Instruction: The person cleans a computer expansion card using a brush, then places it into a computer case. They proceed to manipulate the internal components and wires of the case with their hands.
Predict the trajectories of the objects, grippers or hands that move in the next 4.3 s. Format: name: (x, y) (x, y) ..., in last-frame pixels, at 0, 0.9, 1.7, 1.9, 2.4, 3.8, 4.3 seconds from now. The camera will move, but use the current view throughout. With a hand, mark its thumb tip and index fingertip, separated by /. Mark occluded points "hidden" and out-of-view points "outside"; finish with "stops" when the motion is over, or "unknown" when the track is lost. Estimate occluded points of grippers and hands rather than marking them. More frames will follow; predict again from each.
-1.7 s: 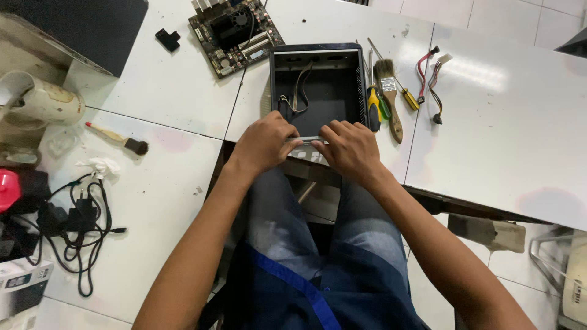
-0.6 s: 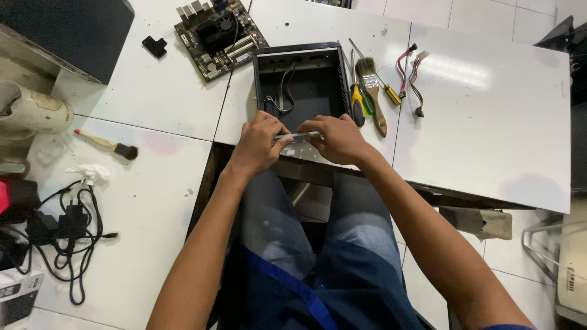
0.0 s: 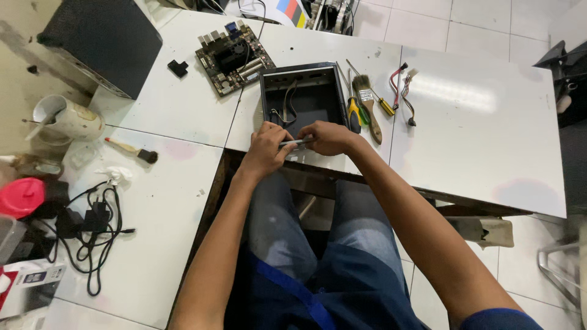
left hand: (296, 143)/(292, 144) (293, 151)/(292, 144) (294, 147)/(293, 140) (297, 148)/(299, 140) (304, 148)/(304, 139) (310, 150)/(309, 155) (307, 154)/(306, 151)
right hand: (304, 146)/(299, 143) (309, 143)/(306, 138) (302, 144)/(312, 139) (310, 152)/(314, 142) (315, 151)/(320, 143) (307, 146)/(320, 151) (310, 148)/(321, 150)

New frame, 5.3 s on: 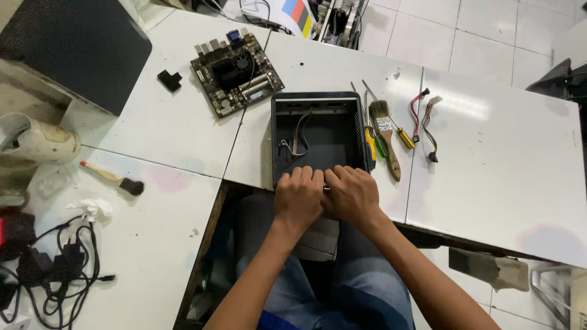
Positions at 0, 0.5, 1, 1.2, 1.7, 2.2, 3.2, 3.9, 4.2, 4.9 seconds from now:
right hand: (315, 188)/(333, 186) (321, 185)/(335, 189) (327, 185)/(336, 197) (324, 185)/(335, 198) (327, 185)/(334, 197) (326, 185)/(334, 196) (321, 183)/(332, 191) (313, 182)/(332, 184) stops

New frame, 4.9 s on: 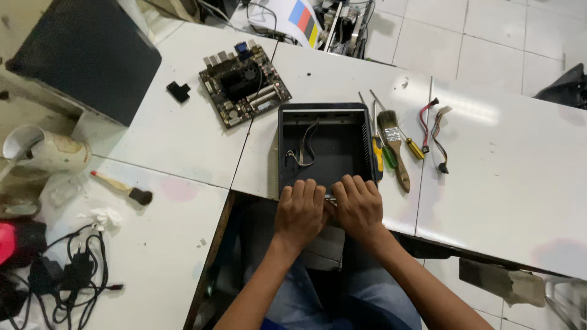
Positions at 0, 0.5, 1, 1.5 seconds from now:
open black computer case: (327, 152) (315, 149) stops
left hand: (323, 202)/(318, 195) (312, 198)/(307, 194) stops
right hand: (323, 192)/(338, 198) (313, 193)/(329, 193) stops

